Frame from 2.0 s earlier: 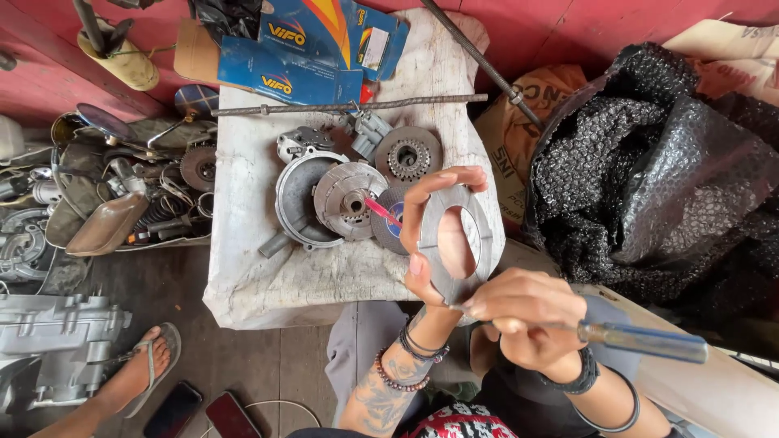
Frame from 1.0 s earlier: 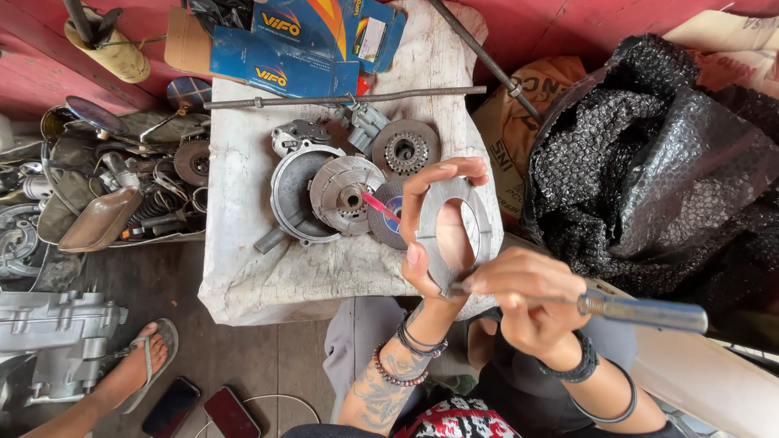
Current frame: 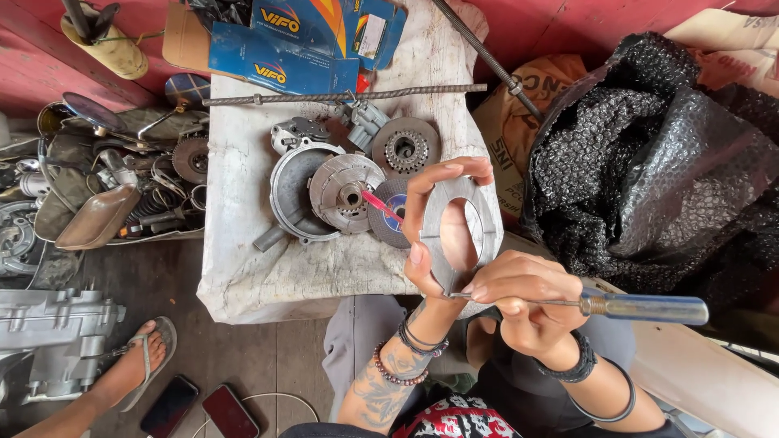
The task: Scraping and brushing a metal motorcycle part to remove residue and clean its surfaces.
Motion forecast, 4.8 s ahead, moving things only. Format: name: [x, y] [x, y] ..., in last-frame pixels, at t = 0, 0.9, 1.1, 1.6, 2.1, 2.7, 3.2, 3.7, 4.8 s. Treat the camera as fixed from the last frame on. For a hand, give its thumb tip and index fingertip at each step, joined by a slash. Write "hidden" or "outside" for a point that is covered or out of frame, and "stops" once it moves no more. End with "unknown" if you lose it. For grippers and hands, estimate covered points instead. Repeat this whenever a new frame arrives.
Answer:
left hand: [421, 242]/[459, 179] [421, 240]/[470, 171] [421, 235]/[472, 169] [432, 236]/[479, 167] [434, 237]/[484, 163] stops

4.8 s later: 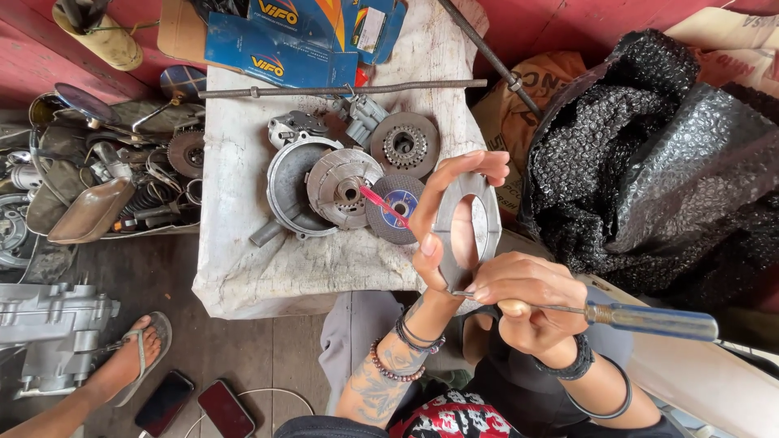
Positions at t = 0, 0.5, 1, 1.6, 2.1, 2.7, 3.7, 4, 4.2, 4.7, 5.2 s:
left hand: [432, 238]/[481, 154] [437, 243]/[485, 156] [426, 235]/[470, 161] [433, 240]/[474, 166] [425, 240]/[469, 166] [425, 248]/[472, 162] [424, 243]/[470, 167] [427, 240]/[471, 167] [425, 239]/[466, 167] [425, 239]/[469, 166] [436, 236]/[479, 164]
right hand: [509, 305]/[477, 297] [513, 307]/[480, 296] [509, 306]/[478, 298] [515, 298]/[483, 288] [512, 292]/[482, 283] [515, 289]/[478, 283] [511, 290]/[482, 282] [521, 288]/[487, 279] [510, 298]/[480, 292] [509, 295]/[479, 287] [515, 296]/[485, 287]

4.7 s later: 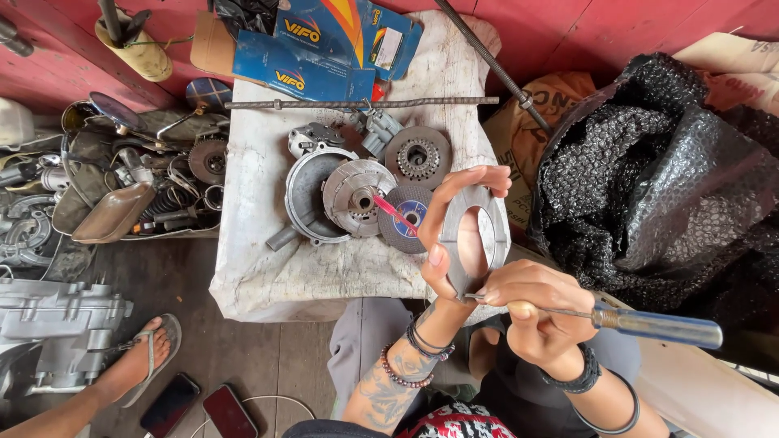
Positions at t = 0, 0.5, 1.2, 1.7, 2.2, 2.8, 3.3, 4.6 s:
blue-handled screwdriver: [596, 316] [600, 314] [595, 315] [597, 314] [592, 312] [594, 315] [588, 308] [594, 294]
left hand: [441, 245]/[484, 176] [451, 242]/[493, 175] [441, 237]/[487, 172] [442, 234]/[486, 170] [437, 233]/[483, 169] [442, 233]/[489, 170] [452, 221]/[499, 164] [448, 221]/[499, 165]
right hand: [520, 302]/[491, 293] [526, 302]/[496, 294] [522, 303]/[494, 297] [522, 306]/[493, 295] [519, 303]/[491, 292] [519, 304]/[492, 294] [510, 294]/[488, 290] [522, 284]/[494, 280]

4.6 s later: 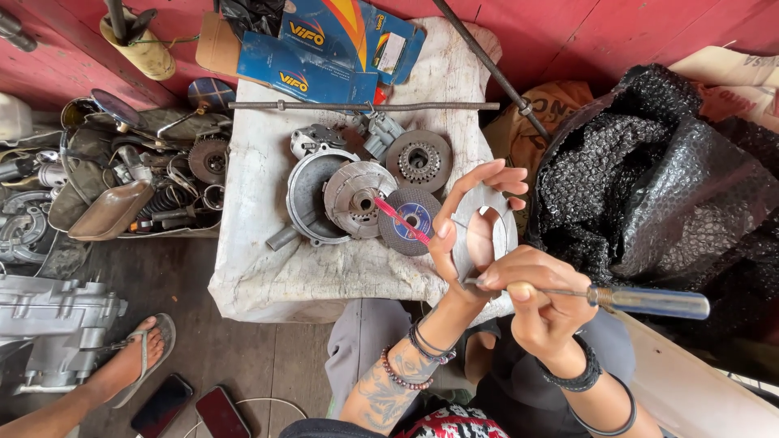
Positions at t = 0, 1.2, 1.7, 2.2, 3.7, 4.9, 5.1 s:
blue-handled screwdriver: [593, 294] [597, 281] [596, 295] [594, 288] [597, 296] [592, 275] [586, 287]
right hand: [522, 284]/[494, 281] [525, 266]/[497, 270] [523, 282]/[495, 280] [518, 281]/[486, 282] [522, 286]/[495, 283] [522, 267]/[493, 273] [512, 283]/[484, 289]

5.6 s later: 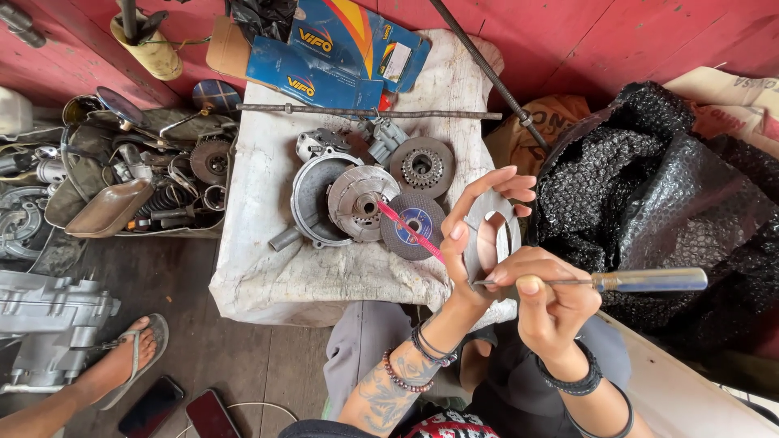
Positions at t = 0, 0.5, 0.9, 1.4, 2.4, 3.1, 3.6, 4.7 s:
left hand: [462, 223]/[512, 169] [457, 228]/[509, 171] [456, 230]/[504, 170] [458, 232]/[507, 171] [452, 238]/[506, 177] [458, 236]/[507, 186] stops
right hand: [527, 274]/[497, 282] [519, 281]/[490, 286] [522, 282]/[492, 289] [519, 288]/[490, 292] [528, 278]/[499, 281] [529, 275]/[502, 279] [533, 269]/[503, 273] [527, 283]/[501, 284]

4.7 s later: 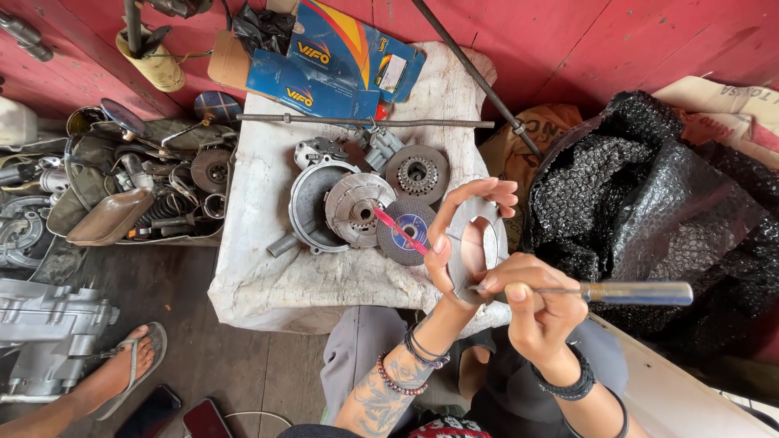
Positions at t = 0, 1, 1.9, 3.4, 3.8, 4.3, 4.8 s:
ring-shaped metal clutch plate: [477, 249] [479, 249] [480, 251] [399, 209] [391, 208] [398, 204] [398, 211]
blue-handled screwdriver: [585, 291] [589, 285] [593, 301] [524, 210] [444, 250] hidden hidden
pink toothbrush: [404, 234] [404, 234] [404, 234] [404, 234] [404, 234] [453, 222] [512, 208]
left hand: [447, 237]/[494, 189] [452, 240]/[499, 190] [453, 239]/[504, 196] [341, 192]/[384, 147] [338, 194]/[384, 149] [336, 189]/[387, 142] [333, 201]/[387, 140]
right hand: [518, 284]/[493, 286] [521, 274]/[495, 279] [519, 292]/[494, 289] [483, 235]/[486, 246] [457, 251]/[472, 260] [426, 278]/[431, 281] [536, 238]/[547, 260]

